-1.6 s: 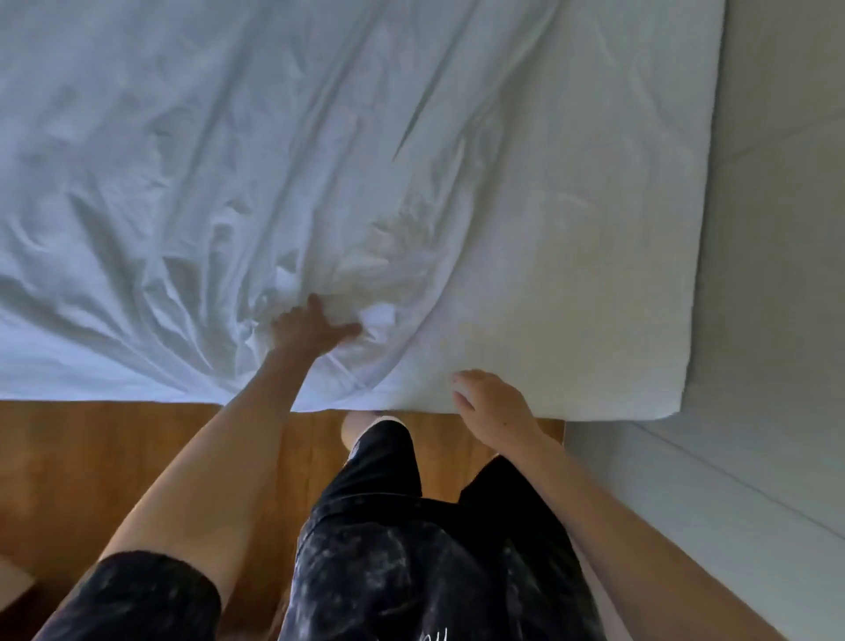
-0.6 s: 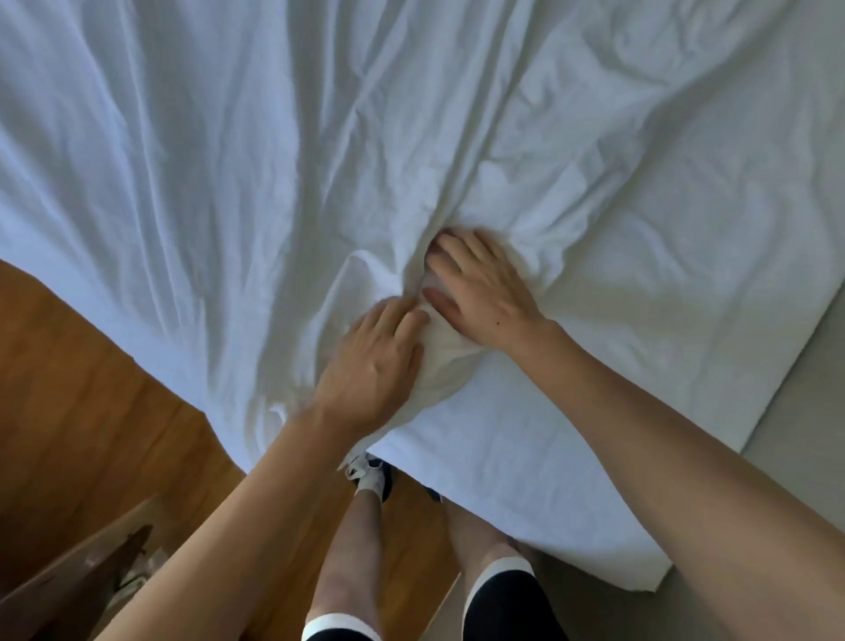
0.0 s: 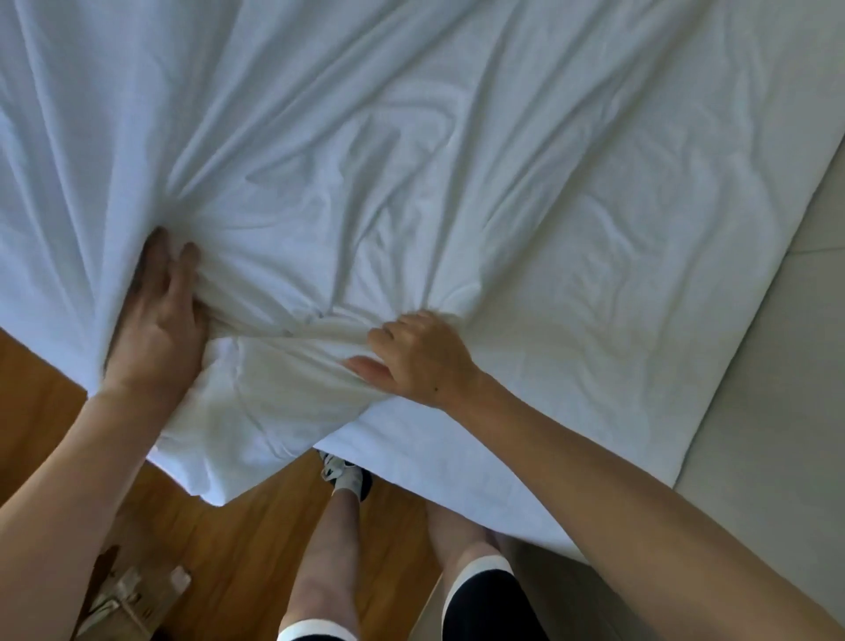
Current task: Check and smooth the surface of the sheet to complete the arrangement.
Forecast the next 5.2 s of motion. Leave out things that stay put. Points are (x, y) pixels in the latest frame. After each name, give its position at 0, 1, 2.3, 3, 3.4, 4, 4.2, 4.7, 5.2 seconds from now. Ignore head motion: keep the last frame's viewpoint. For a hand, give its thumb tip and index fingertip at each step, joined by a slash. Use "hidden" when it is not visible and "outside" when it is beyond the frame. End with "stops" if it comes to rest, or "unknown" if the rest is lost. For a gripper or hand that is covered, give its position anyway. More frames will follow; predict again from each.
white bed sheet: (317, 185) (281, 223) (359, 262) (395, 281) (404, 265) (419, 240) (390, 221) (344, 38) (344, 38)
left hand: (184, 301)/(181, 246) (304, 488)/(250, 467) (392, 474)/(384, 473) (527, 629)/(523, 616) (449, 462)/(396, 417) (512, 534)/(504, 526) (523, 547)/(492, 511) (266, 474)/(266, 436) outside
right hand: (353, 343)/(393, 350) (359, 457)/(351, 406) (462, 385)/(462, 375) (580, 477)/(543, 461) (482, 411)/(472, 362) (543, 458)/(563, 444) (551, 471)/(542, 444) (372, 448)/(382, 394) outside

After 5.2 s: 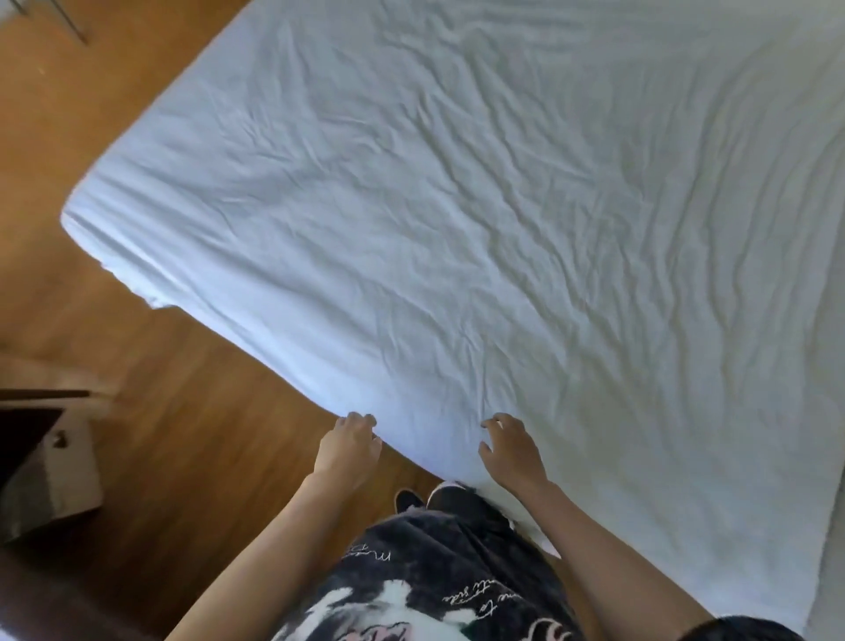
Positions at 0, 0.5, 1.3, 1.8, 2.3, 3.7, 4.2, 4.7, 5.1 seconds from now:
white bed sheet: (502, 225) (502, 225) (285, 200) (274, 190) (301, 204) (348, 251) (318, 222) (362, 260) (370, 257)
left hand: (375, 431)/(373, 418) (279, 289)/(280, 283) (250, 197)/(237, 172) (249, 179)/(236, 181) (309, 271)/(319, 242) (277, 196)/(270, 180) (294, 237)/(293, 215) (379, 407)/(405, 397) (351, 218)/(349, 200)
right hand: (486, 440)/(484, 420) (391, 290)/(401, 276) (263, 204)/(288, 184) (315, 224)/(339, 221) (342, 262)/(368, 253) (282, 213)/(290, 193) (366, 238)/(384, 226) (473, 367)/(504, 379) (390, 242)/(408, 229)

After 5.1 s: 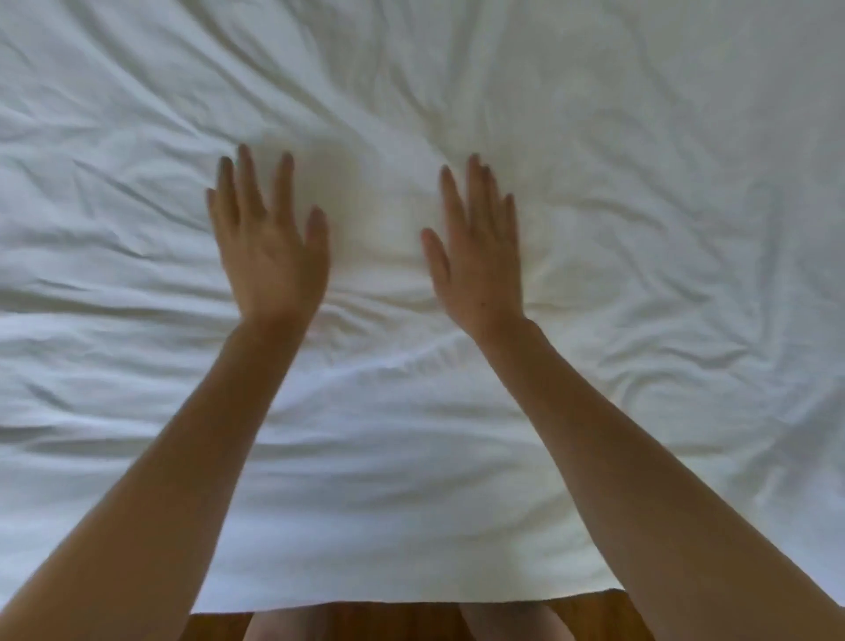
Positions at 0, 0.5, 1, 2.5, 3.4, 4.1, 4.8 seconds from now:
white bed sheet: (396, 278) (582, 288) outside outside outside stops
left hand: (310, 203)/(278, 155) (515, 247)/(483, 200) outside outside outside outside outside
right hand: (433, 227)/(455, 173) (604, 239)/(624, 200) outside outside outside outside (10, 269)/(36, 197)

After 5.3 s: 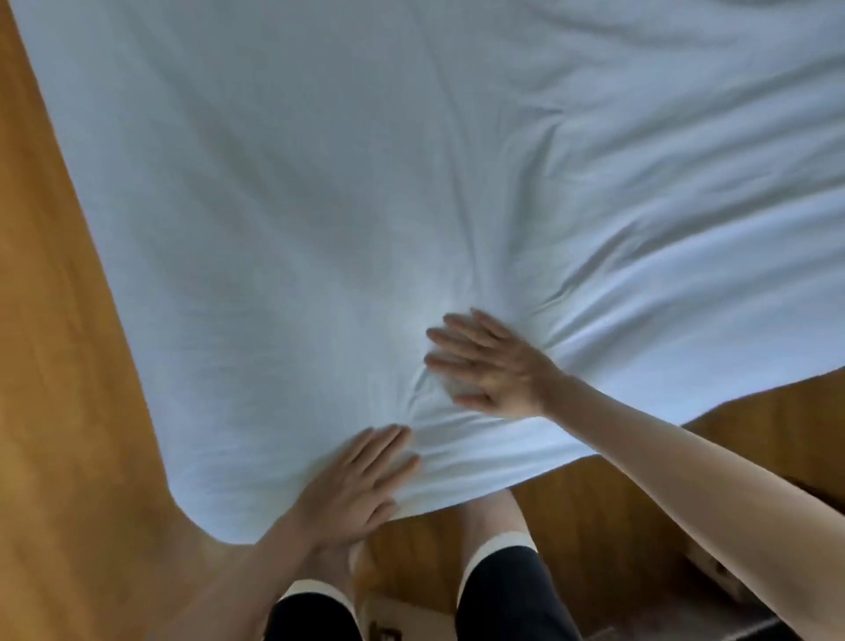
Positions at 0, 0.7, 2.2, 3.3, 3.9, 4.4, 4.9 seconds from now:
white bed sheet: (422, 211) (477, 242) (599, 20) stops
left hand: (398, 500)/(416, 455) (510, 401)/(522, 355) outside unknown
right hand: (451, 394)/(428, 357) (620, 334)/(654, 321) unknown

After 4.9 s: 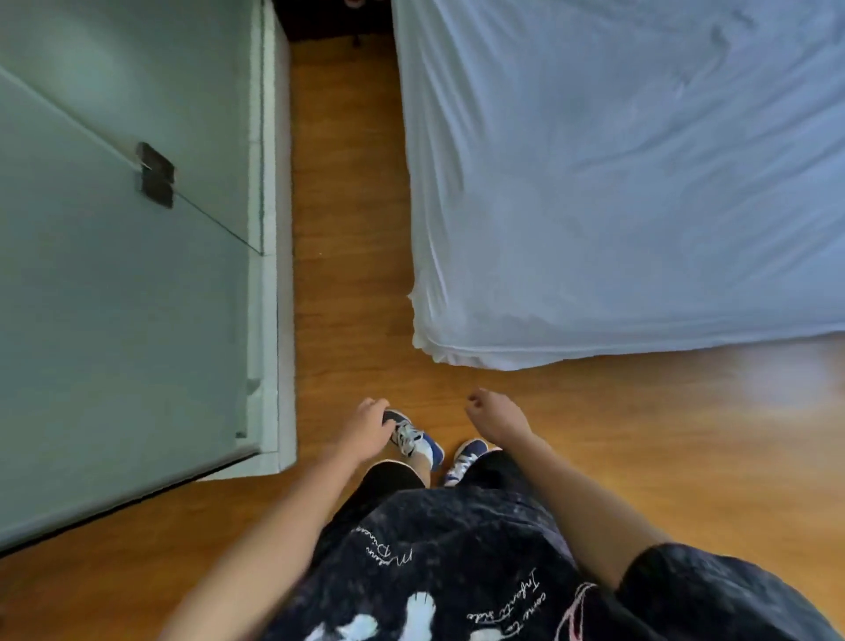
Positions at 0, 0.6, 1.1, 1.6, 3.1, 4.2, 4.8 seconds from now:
white bed sheet: (621, 172) (621, 172) (487, 271) (488, 280) (483, 285) (484, 278) (481, 273)
left hand: (392, 415)/(389, 403) (404, 335)/(404, 332) (420, 274)/(417, 275) (417, 286)/(417, 295) (418, 309)/(422, 309) (430, 307)/(437, 292) (424, 332)/(430, 321)
right hand: (469, 404)/(468, 400) (458, 378)/(457, 378) (470, 343)/(475, 352) (465, 351)/(470, 348) (453, 345)/(459, 344) (437, 319)/(446, 305) (437, 330)/(446, 315)

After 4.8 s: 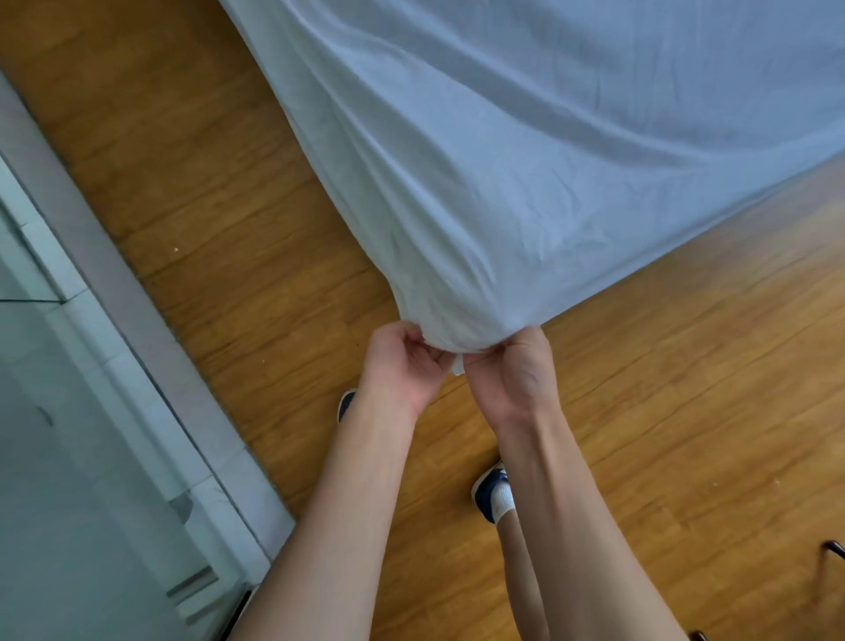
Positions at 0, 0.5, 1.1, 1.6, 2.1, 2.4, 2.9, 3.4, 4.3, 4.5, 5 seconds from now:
white bed sheet: (515, 139) (542, 126) (560, 114) (585, 104) (571, 35) outside outside outside outside outside (458, 24)
left hand: (431, 334)/(434, 305) (498, 270)/(506, 242) (468, 289)/(478, 254) (494, 409)/(492, 377) (456, 274)/(447, 282) (304, 350)/(309, 330) outside outside outside outside outside
right hand: (469, 330)/(483, 287) (526, 388)/(549, 331) (563, 192)/(540, 235) (582, 329)/(591, 324) (544, 282)/(604, 225) (439, 314)/(471, 269) outside outside outside outside outside/(596, 55)

